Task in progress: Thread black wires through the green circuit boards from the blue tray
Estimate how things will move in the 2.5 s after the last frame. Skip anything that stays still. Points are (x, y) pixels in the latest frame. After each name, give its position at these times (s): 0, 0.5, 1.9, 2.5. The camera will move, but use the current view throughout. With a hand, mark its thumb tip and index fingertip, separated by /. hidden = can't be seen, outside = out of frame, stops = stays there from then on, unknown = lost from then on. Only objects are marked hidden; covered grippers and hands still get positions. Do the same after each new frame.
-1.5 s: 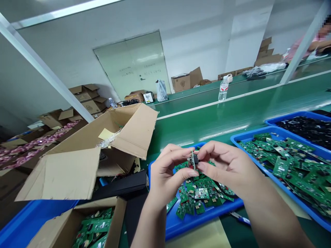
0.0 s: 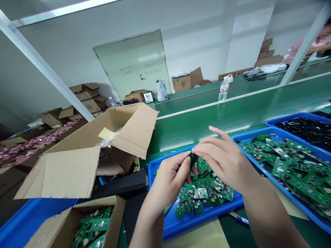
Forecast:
green circuit board: (192, 160) (184, 150) (188, 161) (193, 159)
flat black wire strip: (194, 154) (221, 197) (235, 202) (222, 185)
left hand: (192, 159)/(197, 176) (184, 158)/(187, 142) (185, 165)/(188, 154) (191, 171)/(193, 149)
right hand: (203, 151)/(194, 157) (254, 228)/(224, 196) (193, 170)/(182, 149) (195, 166)/(187, 139)

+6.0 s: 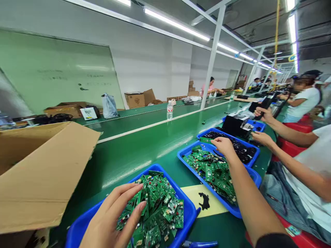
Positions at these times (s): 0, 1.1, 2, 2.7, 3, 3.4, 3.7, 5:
green circuit board: hidden (123, 206) (106, 193) (201, 159) (219, 153) hidden hidden hidden
flat black wire strip: hidden (173, 247) (133, 209) hidden hidden hidden hidden (155, 223)
left hand: (142, 208)/(143, 190) (90, 227)/(92, 218) unknown
right hand: (209, 140)/(210, 141) (142, 197)/(151, 209) (113, 222)/(116, 219) unknown

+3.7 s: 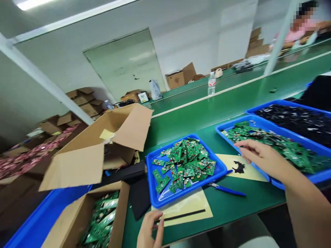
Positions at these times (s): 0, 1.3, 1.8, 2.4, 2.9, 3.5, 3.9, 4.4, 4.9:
green circuit board: hidden (166, 148) (145, 144) (170, 145) (163, 145) (163, 145) (168, 144) stops
flat black wire strip: (155, 226) (186, 152) (171, 153) (172, 137) (171, 135) (173, 140) hidden hidden hidden
left hand: (162, 217)/(163, 214) (169, 153)/(171, 143) (150, 137)/(152, 140) (175, 144)/(170, 154) (169, 141)/(165, 151) (169, 142)/(167, 144) (173, 147)/(174, 147) (173, 144)/(173, 146) (171, 142)/(174, 145)
right hand: (239, 151)/(234, 149) (173, 143)/(176, 146) (171, 139)/(166, 142) (179, 138)/(165, 134) (174, 138)/(172, 140) (176, 141)/(176, 144) stops

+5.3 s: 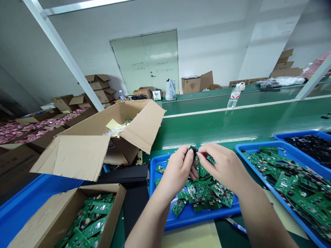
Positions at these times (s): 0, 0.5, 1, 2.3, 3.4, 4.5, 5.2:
green circuit board: (193, 153) (196, 154) (191, 149) (195, 148) (203, 155) (205, 155) (201, 152)
flat black wire strip: hidden (199, 152) (204, 138) (240, 150) (238, 192) (220, 184) (206, 160)
left hand: (195, 151)/(194, 160) (198, 153)/(194, 165) (193, 152)/(200, 146) (195, 154)/(199, 136) (203, 161)/(205, 145) (205, 167)/(207, 144) (204, 160)/(201, 144)
right hand: (201, 154)/(200, 159) (205, 150)/(200, 151) (212, 149)/(209, 151) (221, 149)/(212, 151) (214, 156)/(217, 166) (205, 159)/(209, 161) (207, 162)/(208, 168)

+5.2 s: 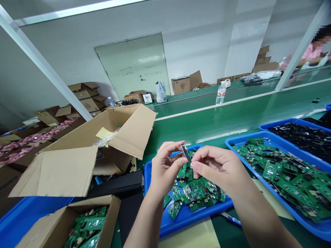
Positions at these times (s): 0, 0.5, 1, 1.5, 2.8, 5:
green circuit board: (185, 154) (189, 161) (189, 169) (190, 179) (190, 160) (204, 171)
flat black wire strip: (190, 161) (193, 159) (193, 158) hidden (213, 181) (212, 153)
left hand: (189, 161)/(185, 146) (193, 172)/(193, 153) (194, 177)/(202, 171) (192, 182)/(202, 188) (186, 165)/(190, 151) (207, 167)/(207, 162)
right hand: (191, 164)/(193, 169) (192, 159)/(195, 163) (200, 154)/(195, 159) (207, 159)/(199, 167) (195, 166)/(204, 181) (205, 157)/(209, 153)

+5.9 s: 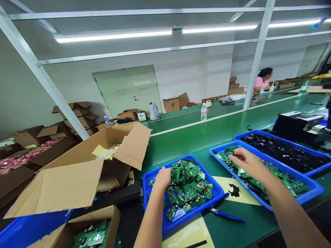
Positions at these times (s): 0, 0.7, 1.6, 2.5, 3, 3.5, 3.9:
flat black wire strip: (186, 157) (179, 158) (187, 153) (183, 157) (185, 154) (180, 151) (180, 154)
right hand: (230, 158)/(233, 158) (179, 158)/(181, 157) (179, 152)/(184, 153) (182, 157)/(181, 158) (190, 154)/(184, 156) (185, 151)/(176, 147) (182, 152)/(180, 153)

